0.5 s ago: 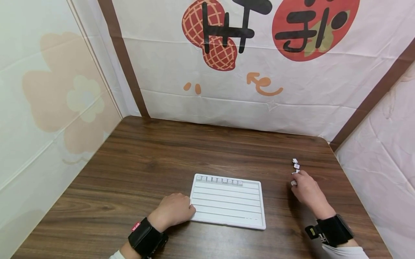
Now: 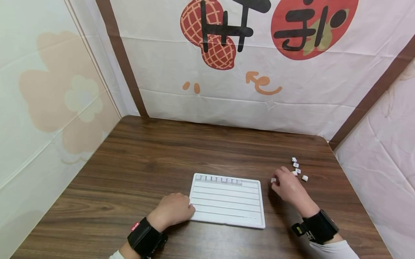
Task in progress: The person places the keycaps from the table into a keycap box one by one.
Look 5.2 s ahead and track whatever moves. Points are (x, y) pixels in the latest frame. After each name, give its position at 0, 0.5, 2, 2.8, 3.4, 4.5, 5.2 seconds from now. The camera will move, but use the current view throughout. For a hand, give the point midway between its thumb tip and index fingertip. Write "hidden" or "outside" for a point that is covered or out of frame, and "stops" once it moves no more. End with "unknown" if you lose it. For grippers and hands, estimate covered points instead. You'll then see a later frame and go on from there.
white keycap: (274, 180) (256, 179) (245, 183) stops
right hand: (265, 181) (248, 180) (236, 184) (258, 176) (279, 178) (289, 178) (293, 181)

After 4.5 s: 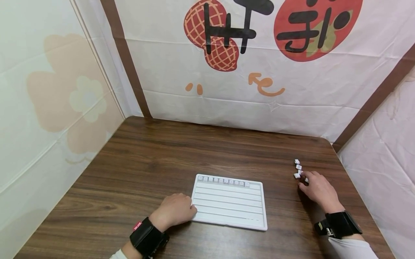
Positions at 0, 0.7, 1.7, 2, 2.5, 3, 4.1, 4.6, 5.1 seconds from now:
white keycap: (307, 180) hidden (285, 177) (275, 178) (260, 181) (254, 184) stops
right hand: (292, 180) (296, 183) (275, 177) (265, 178) (250, 182) (244, 184) (243, 184) (255, 174) (284, 174)

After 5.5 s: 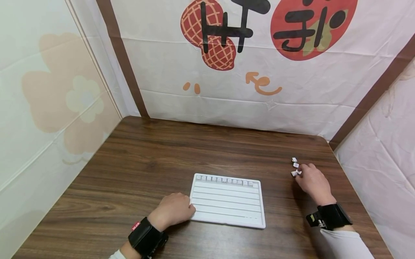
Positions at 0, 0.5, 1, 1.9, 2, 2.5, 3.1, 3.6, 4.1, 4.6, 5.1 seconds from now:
white keycap: (299, 172) (299, 172) (299, 172) (293, 166) (288, 166) (269, 174) (260, 180) (256, 183) stops
right hand: (289, 175) (290, 174) (289, 172) (282, 166) (278, 167) (260, 174) (251, 180) (248, 183) (246, 185) (245, 185) (253, 179)

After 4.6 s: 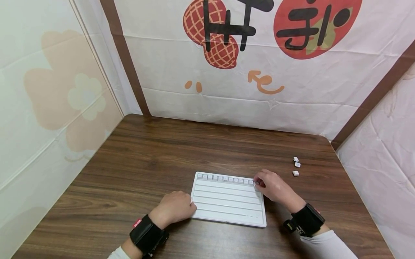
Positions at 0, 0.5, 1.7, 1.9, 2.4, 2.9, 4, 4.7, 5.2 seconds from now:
white keycap: (296, 173) (296, 173) (296, 173) (294, 173) hidden hidden (221, 178) (197, 174) hidden
right hand: (247, 184) (254, 178) (281, 175) (283, 175) (284, 174) (269, 172) (212, 179) (188, 184) (189, 183)

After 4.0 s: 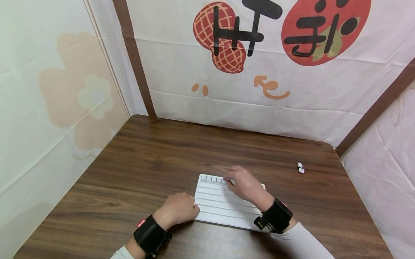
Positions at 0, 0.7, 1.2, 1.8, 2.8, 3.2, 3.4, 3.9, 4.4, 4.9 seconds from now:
white keycap: (226, 180) (202, 176) hidden hidden (203, 183) stops
right hand: (216, 181) (193, 185) (193, 184) (194, 184) (243, 170) (263, 170) (271, 169) (287, 171) (289, 173) (291, 174)

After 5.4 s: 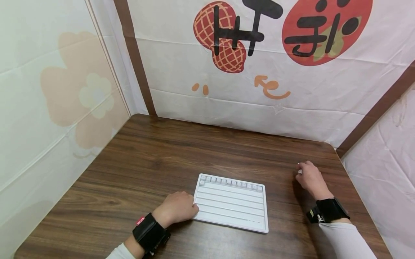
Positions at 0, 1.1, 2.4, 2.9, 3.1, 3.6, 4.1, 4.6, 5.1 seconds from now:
white keycap: (300, 171) (267, 167) (208, 181) stops
right hand: (289, 173) (257, 168) (200, 182) (199, 184) (197, 183) (197, 182) (205, 178) (228, 170) (257, 168)

